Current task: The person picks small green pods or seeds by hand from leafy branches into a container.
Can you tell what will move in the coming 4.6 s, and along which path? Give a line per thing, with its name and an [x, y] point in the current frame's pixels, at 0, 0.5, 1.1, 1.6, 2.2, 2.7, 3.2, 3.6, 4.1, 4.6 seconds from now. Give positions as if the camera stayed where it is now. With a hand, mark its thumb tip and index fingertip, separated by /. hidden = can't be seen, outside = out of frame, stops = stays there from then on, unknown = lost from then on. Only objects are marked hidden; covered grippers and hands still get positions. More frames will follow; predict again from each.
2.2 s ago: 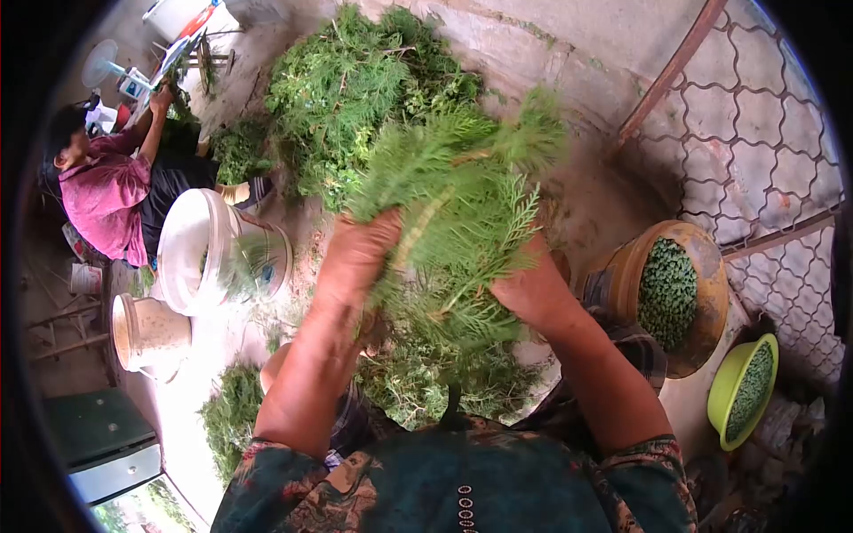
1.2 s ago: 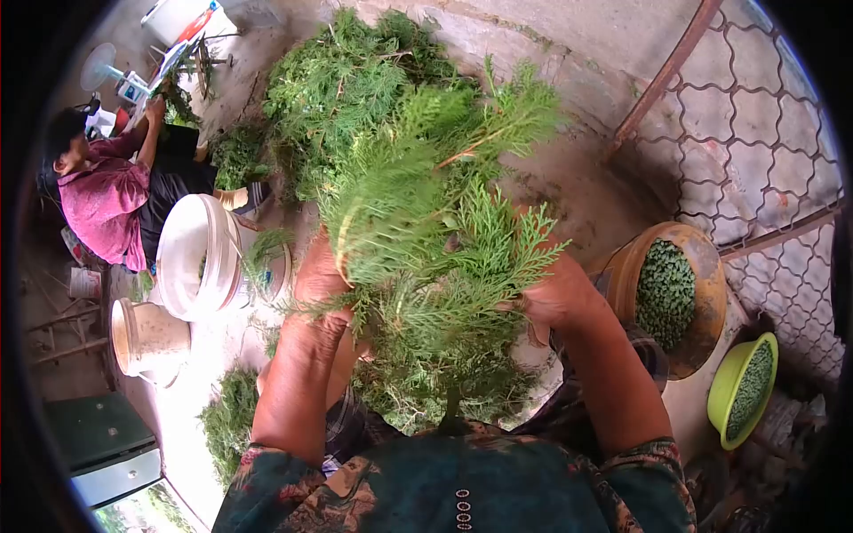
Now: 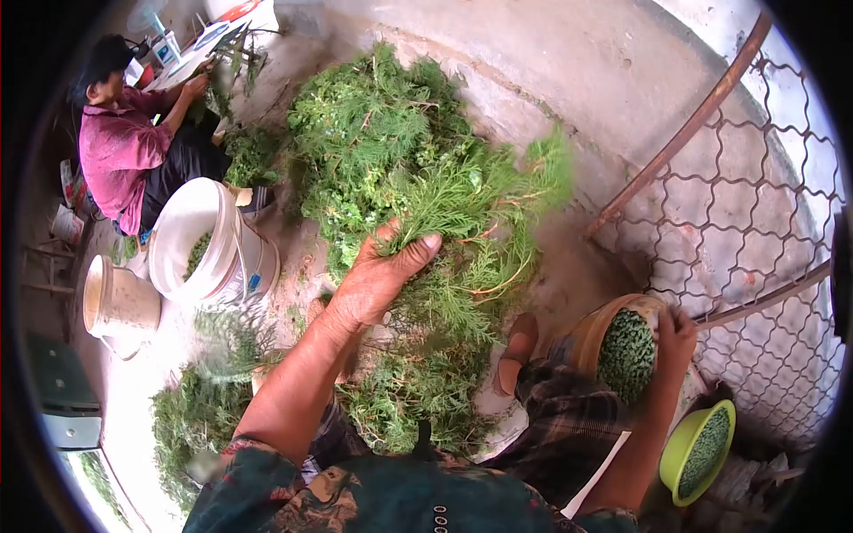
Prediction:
leafy green cypress branch: [453, 227] [469, 250] [445, 251] [455, 263] [440, 239] [465, 271] [446, 259] [432, 260] stops
left hand: [437, 236]/[426, 223] [452, 256]/[458, 236] [422, 260]/[434, 238] [442, 259]/[446, 248] [431, 251]/[434, 240] [427, 282]/[445, 245] [397, 270]/[420, 239] [394, 265]/[413, 238] [427, 249]/[430, 238] [417, 239]/[423, 230]
right hand: [656, 316]/[662, 309] [512, 225]/[516, 218] [484, 232]/[492, 206] [530, 213]/[535, 206] [442, 252]/[458, 239] [479, 273]/[464, 253] [521, 238]/[497, 237] [525, 236]/[510, 245] [453, 266]/[458, 247] [485, 243]/[493, 235]

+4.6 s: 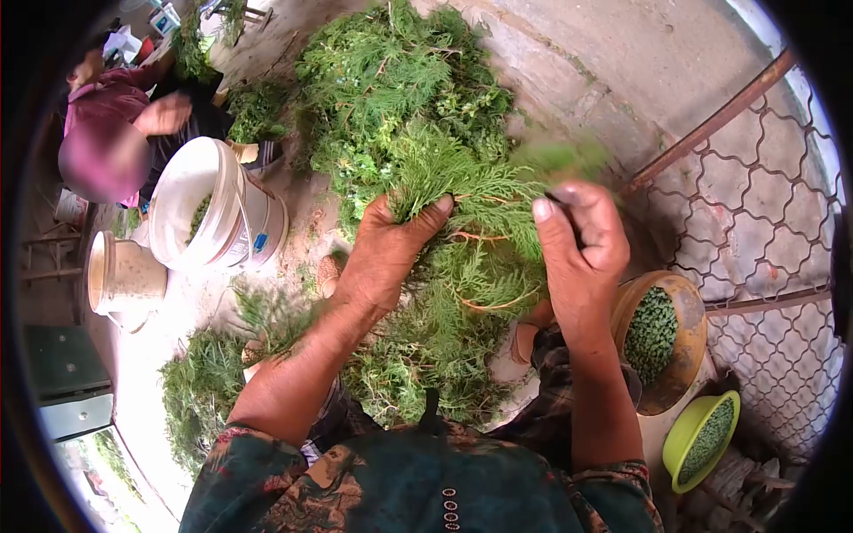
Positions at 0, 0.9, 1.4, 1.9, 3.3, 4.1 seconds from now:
leafy green cypress branch: [460, 220] [416, 192] [423, 200] [390, 204] [435, 221] [466, 213]
handful of small green pods: hidden hidden hidden hidden [651, 175] [519, 189]
left hand: [448, 198]/[454, 187] [416, 214]/[454, 212] [436, 229]/[467, 222] [408, 223]/[460, 212] [428, 266]/[472, 269] [471, 261]/[486, 249]
right hand: [533, 208]/[543, 199] [505, 209]/[517, 192] [466, 222]/[480, 201] [496, 195]/[493, 193] [650, 142]/[638, 152] [481, 177]/[495, 146]

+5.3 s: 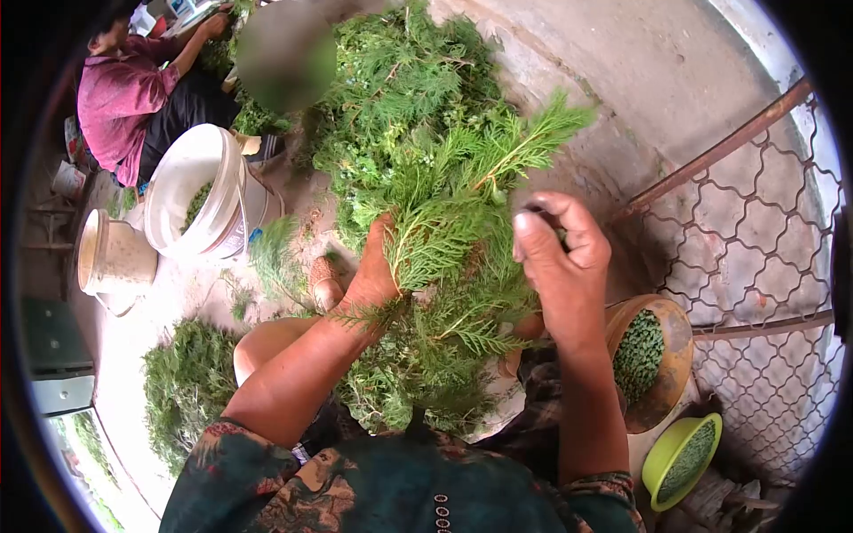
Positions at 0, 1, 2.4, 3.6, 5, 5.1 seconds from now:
leafy green cypress branch: [446, 233] [437, 222] [506, 265] [483, 241] [220, 172] [133, 188]
handful of small green pods: [560, 236] [654, 253] [576, 247] [656, 247] hidden hidden
left hand: [440, 228]/[451, 210] [409, 215]/[418, 195] [524, 248]/[531, 250] [478, 224]/[472, 215] [128, 127]/[150, 94] [81, 162]/[102, 119]
right hand: [527, 216]/[525, 205] [667, 228]/[658, 231] [583, 205]/[574, 207] [678, 217]/[668, 217] [704, 326]/[711, 323] [665, 348]/[676, 343]

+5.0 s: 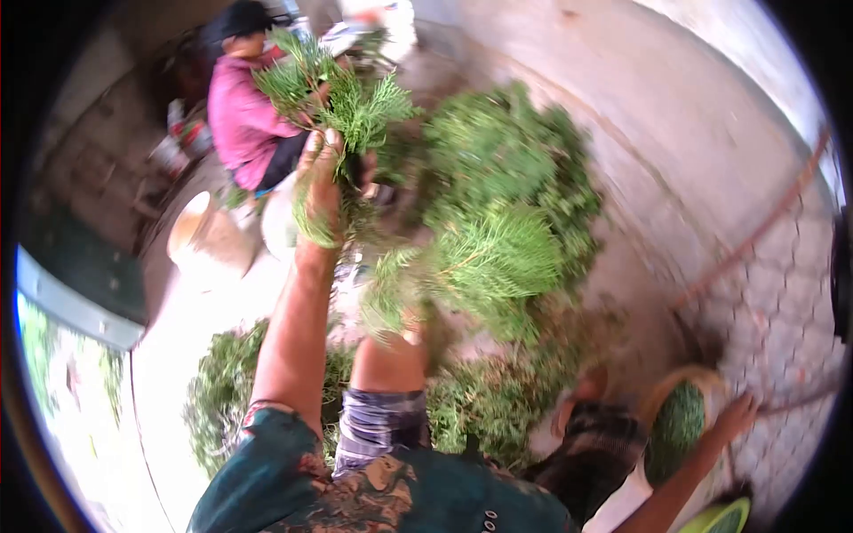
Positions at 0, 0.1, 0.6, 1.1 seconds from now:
leafy green cypress branch: [400, 200] [323, 185] [296, 258] [168, 338]
left hand: [338, 141]/[352, 125] [283, 145]/[303, 123] [216, 210]/[225, 171] [196, 347]/[206, 343]
right hand: [740, 394]/[746, 394] [704, 421]/[715, 418] [672, 368]/[678, 356] [604, 380]/[605, 370]

